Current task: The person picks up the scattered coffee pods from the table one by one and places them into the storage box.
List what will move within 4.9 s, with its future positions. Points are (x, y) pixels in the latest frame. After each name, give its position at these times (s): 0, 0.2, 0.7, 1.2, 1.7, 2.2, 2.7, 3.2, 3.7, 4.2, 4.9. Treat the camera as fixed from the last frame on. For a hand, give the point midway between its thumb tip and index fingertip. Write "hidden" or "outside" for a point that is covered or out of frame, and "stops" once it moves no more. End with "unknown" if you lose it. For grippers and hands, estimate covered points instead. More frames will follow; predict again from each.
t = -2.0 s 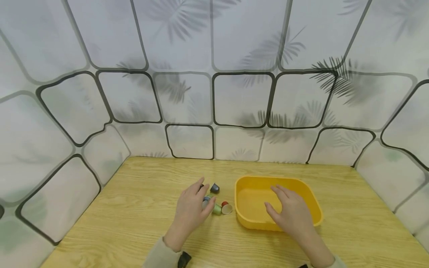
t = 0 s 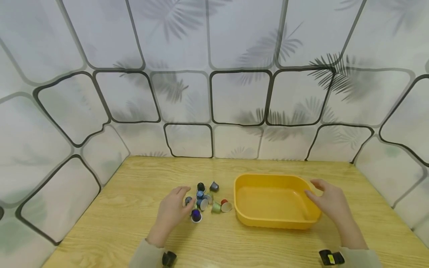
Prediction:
left hand: (193, 194) (192, 195) (189, 196) (191, 202) (193, 202) (194, 204) (192, 205) (192, 207) (192, 212) stops
right hand: (307, 186) (309, 187) (311, 191) (309, 195) stops

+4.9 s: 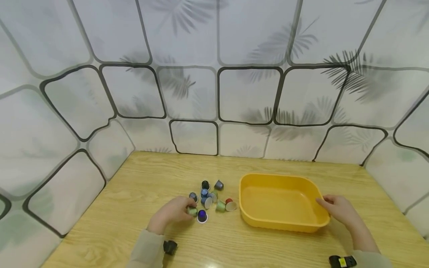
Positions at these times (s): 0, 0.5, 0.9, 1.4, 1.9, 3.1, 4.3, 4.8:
light green coffee pod: (192, 211) (192, 210) (194, 204) (199, 200) (213, 197) (244, 194) (257, 194) (266, 193)
left hand: (195, 212) (195, 208) (196, 204) (201, 201) (213, 199) (245, 194) (259, 194) (268, 193)

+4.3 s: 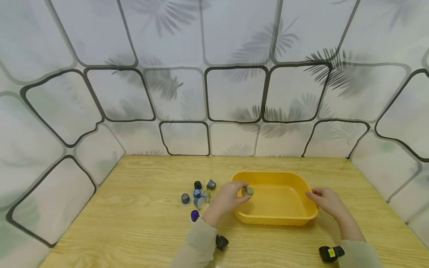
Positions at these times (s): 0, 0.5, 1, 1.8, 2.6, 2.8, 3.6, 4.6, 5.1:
light green coffee pod: (248, 191) (257, 190) (268, 189) (288, 181) (296, 175) (294, 176) (294, 185) (290, 195) (289, 196)
left hand: (250, 191) (259, 190) (269, 190) (289, 180) (296, 173) (294, 175) (293, 186) (288, 196) (286, 195)

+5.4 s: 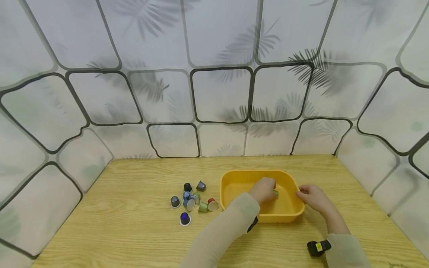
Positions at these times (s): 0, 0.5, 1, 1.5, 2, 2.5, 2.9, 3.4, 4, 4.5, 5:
left hand: (274, 193) (274, 192) (276, 191) (277, 188) (281, 184) (284, 177) (280, 176) (272, 182) (264, 186) (254, 188) (243, 189)

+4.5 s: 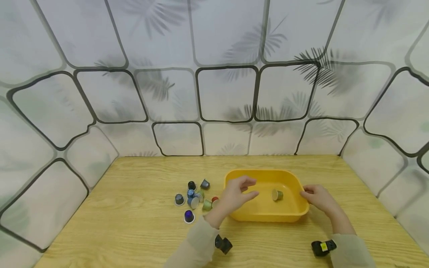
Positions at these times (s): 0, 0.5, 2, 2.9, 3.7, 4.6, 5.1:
left hand: (258, 187) (247, 188) (214, 187) (189, 183) (183, 189) (180, 194) (179, 197)

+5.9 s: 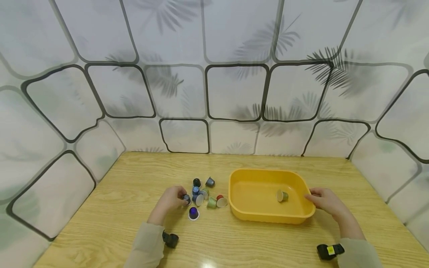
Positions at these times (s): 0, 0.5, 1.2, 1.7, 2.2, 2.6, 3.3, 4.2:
dark blue coffee pod: (186, 199) (186, 199) (184, 193) (184, 187) (184, 183) (184, 181) (192, 182) (202, 182)
left hand: (187, 199) (187, 199) (185, 192) (185, 185) (185, 182) (186, 180) (194, 180) (204, 181)

